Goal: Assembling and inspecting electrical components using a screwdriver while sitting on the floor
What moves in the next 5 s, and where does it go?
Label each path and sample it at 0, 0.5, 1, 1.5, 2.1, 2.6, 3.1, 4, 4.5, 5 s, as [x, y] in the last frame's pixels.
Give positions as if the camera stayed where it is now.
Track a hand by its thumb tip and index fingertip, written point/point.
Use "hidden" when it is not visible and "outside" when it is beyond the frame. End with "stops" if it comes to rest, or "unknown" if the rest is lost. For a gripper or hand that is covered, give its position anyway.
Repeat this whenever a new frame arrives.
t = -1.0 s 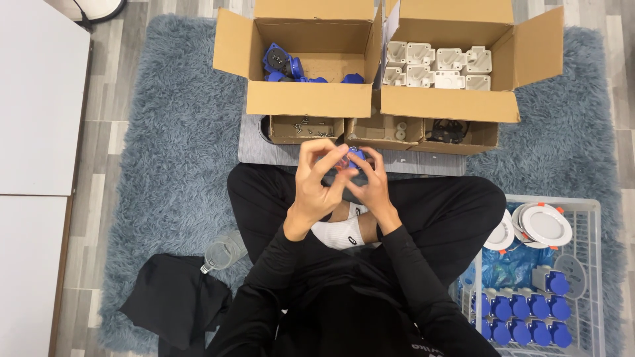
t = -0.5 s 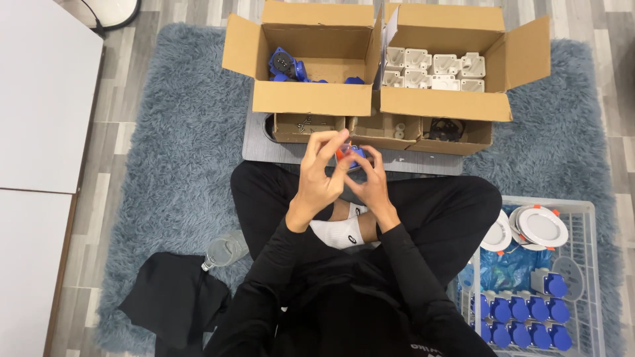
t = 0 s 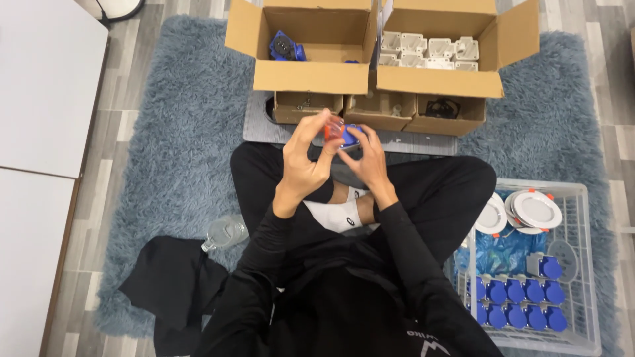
white socket with blue cap: [346, 137] [366, 157] [379, 188] [362, 201] [358, 197] [357, 201] [362, 203] [362, 205] [361, 208] [363, 203]
orange-handled screwdriver: [332, 131] [353, 238] [347, 263] stops
left hand: [345, 140]/[331, 108] [359, 250]/[375, 231] [360, 234]/[365, 225] [356, 201]/[357, 183] [353, 204]/[354, 181] [356, 215]/[358, 187] [349, 202]/[353, 182] [354, 218]/[357, 192] [356, 219]/[356, 191] [361, 218]/[362, 190]
right hand: [338, 151]/[348, 128] [357, 169]/[383, 142] [374, 201]/[391, 178] [357, 219]/[368, 191] [356, 213]/[367, 185] [363, 212]/[369, 183] [360, 213]/[366, 191] [368, 207]/[366, 191] [368, 205]/[370, 184] [361, 219]/[370, 190]

